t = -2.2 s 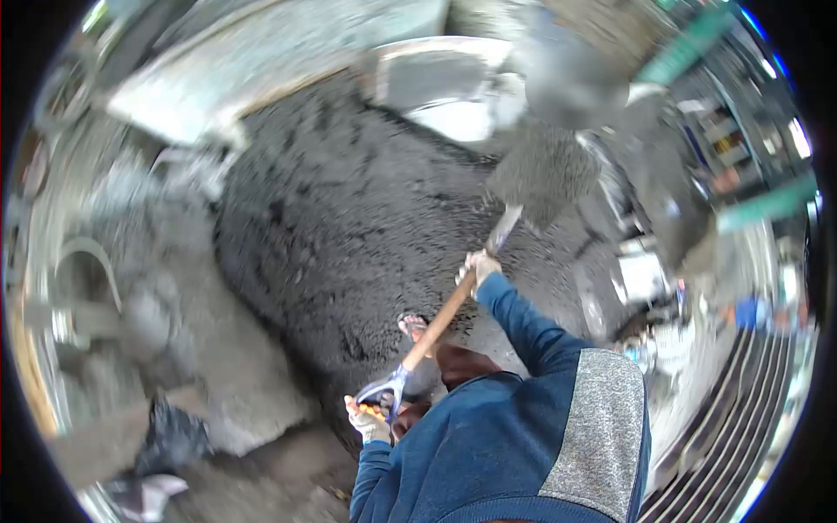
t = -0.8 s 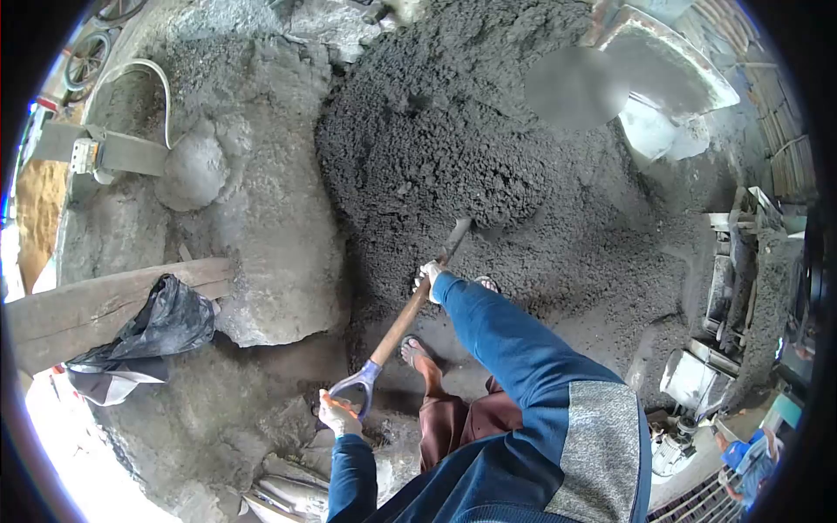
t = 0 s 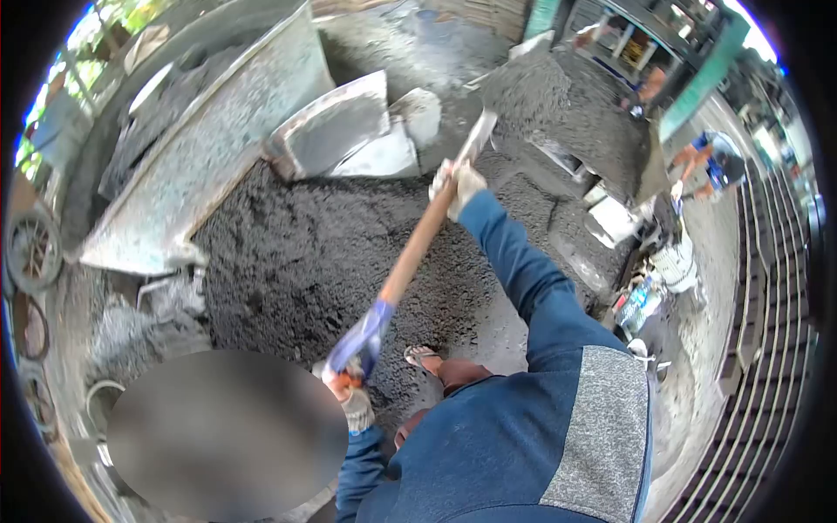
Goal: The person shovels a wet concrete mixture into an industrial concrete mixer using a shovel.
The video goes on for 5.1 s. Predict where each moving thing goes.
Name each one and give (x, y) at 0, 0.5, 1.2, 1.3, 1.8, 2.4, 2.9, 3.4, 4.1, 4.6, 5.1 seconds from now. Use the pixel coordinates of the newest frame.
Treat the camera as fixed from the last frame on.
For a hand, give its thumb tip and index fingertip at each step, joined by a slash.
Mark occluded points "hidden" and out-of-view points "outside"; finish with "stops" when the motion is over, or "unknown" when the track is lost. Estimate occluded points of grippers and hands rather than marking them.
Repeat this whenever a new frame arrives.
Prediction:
shovel with wooden shaft and purple D-handle: (434, 216) (493, 236) (410, 487) (401, 487) (366, 414) (411, 251) (528, 180) (497, 354) (559, 369) (612, 320) (554, 263)
left hand: (331, 369)/(342, 367) (456, 379)/(440, 370) outside outside (418, 519)/(427, 515) (316, 388)/(337, 392) (473, 294)/(465, 283) (386, 457)/(375, 440) (406, 434)/(439, 431) (579, 291)/(571, 296) (545, 245)/(546, 250)
right hand: (448, 163)/(446, 166) (510, 179)/(502, 184) (416, 507)/(418, 507) (406, 508)/(409, 507) (363, 407)/(368, 412) (411, 212)/(400, 219) (549, 131)/(549, 139) (484, 343)/(484, 351) (579, 357)/(576, 357) (643, 310)/(630, 318) (618, 332)/(616, 335)

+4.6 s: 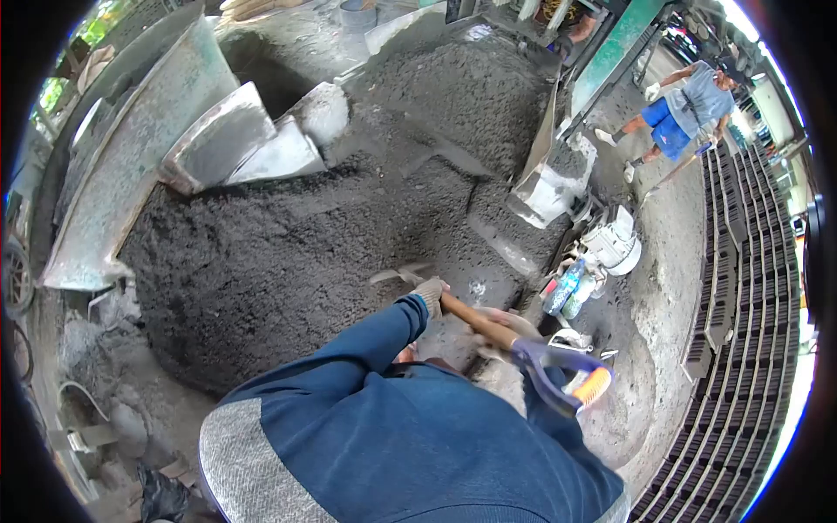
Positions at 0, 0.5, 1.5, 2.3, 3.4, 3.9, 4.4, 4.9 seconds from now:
shovel with wooden shaft and purple D-handle: (476, 320) (429, 253) (435, 209) (441, 188) (451, 313) (471, 265) (489, 250) (486, 226)
left hand: (449, 284)/(444, 289) (427, 232)/(427, 238) (452, 218)/(449, 222) (438, 174)/(434, 174) (452, 306)/(450, 307) (469, 270)/(464, 270) (481, 253)/(477, 253) (483, 229)/(478, 228)
right hand: (492, 313)/(473, 324) (497, 332)/(498, 335) (481, 263)/(478, 263) (462, 205)/(459, 204) (454, 391)/(458, 390) (464, 312)/(467, 315) (492, 289)/(498, 294) (479, 264)/(481, 267)

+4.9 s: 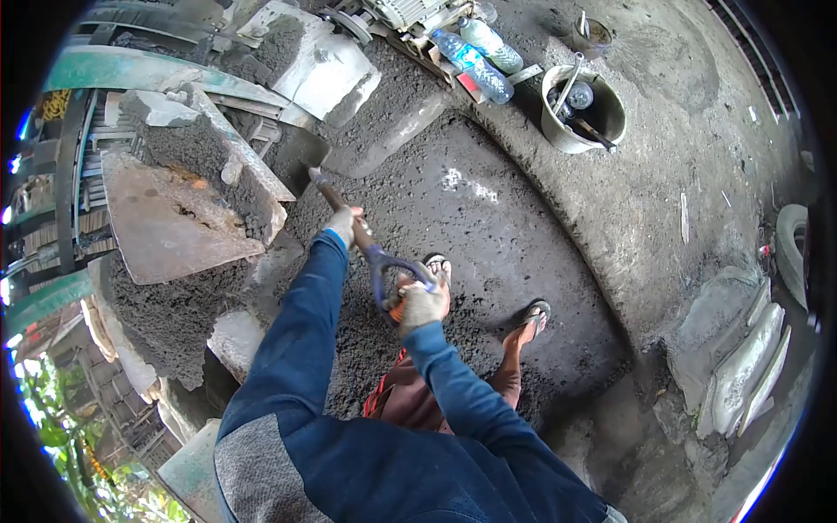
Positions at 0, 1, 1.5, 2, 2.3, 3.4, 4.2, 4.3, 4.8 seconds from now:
shovel with wooden shaft and purple D-handle: (351, 222) (438, 276) (388, 247) (423, 281) (465, 305) (488, 406) (227, 462) (248, 427) (423, 473)
left hand: (361, 206)/(358, 212) (455, 283)/(467, 292) (401, 275)/(393, 286) (421, 268)/(427, 277) (476, 299)/(472, 301) (475, 410)/(477, 409) (145, 380)/(155, 381) (175, 404)/(191, 404) (377, 482)/(389, 482)
right hand: (408, 278)/(415, 264) (484, 326)/(486, 313) (438, 285)/(441, 276) (483, 347)/(489, 339) (546, 361)/(546, 360) (633, 426)/(637, 426) (453, 518)/(449, 515) (494, 434)/(491, 428) (603, 403)/(609, 388)

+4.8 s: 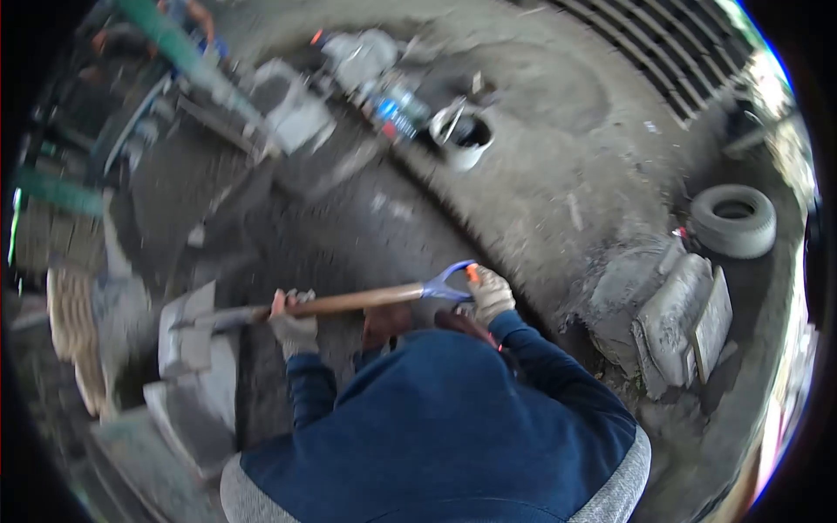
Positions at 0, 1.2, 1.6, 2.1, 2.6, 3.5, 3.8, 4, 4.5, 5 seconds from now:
shovel with wooden shaft and purple D-handle: (314, 306) (346, 267) (346, 327) (333, 321) (330, 347) (397, 363) (371, 343) (329, 293) (257, 233) (193, 189)
left hand: (277, 292)/(286, 301) (343, 260)/(343, 263) (328, 314)/(340, 319) (305, 306)/(314, 309) (302, 333)/(310, 337) (359, 348)/(372, 359) (350, 333)/(354, 338) (303, 292)/(308, 296) (238, 209)/(239, 219) (186, 162)/(187, 172)
right hand: (472, 284)/(474, 272) (401, 277)/(405, 271) (473, 308)/(473, 304) (502, 299)/(504, 304) (483, 292)/(480, 285) (526, 339)/(530, 336) (516, 343)/(511, 343) (510, 321)/(507, 323) (489, 305)/(485, 319) (299, 229)/(295, 236)

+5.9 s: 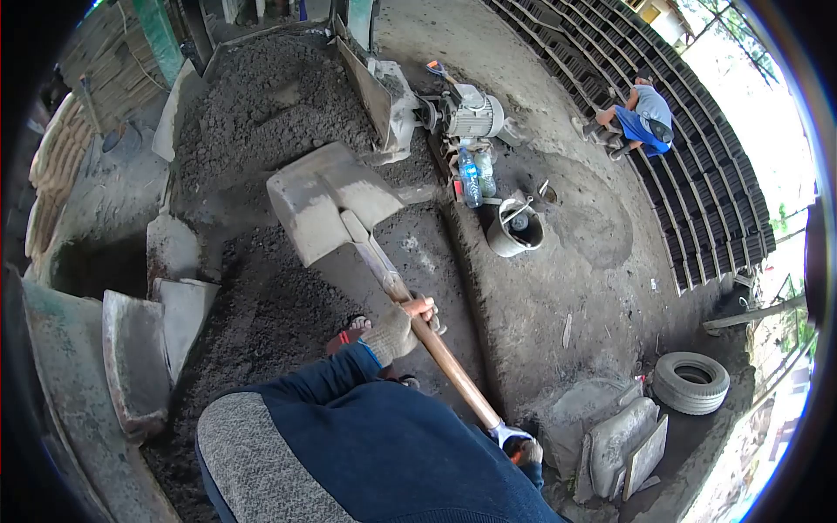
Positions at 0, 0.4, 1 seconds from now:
shovel with wooden shaft and purple D-handle: (409, 311) (413, 301) (331, 146)
left hand: (428, 300)/(423, 308) (421, 265)/(413, 276) (324, 92)/(320, 98)
right hand: (516, 430)/(511, 430) (536, 460)/(526, 461) (415, 267)/(407, 271)

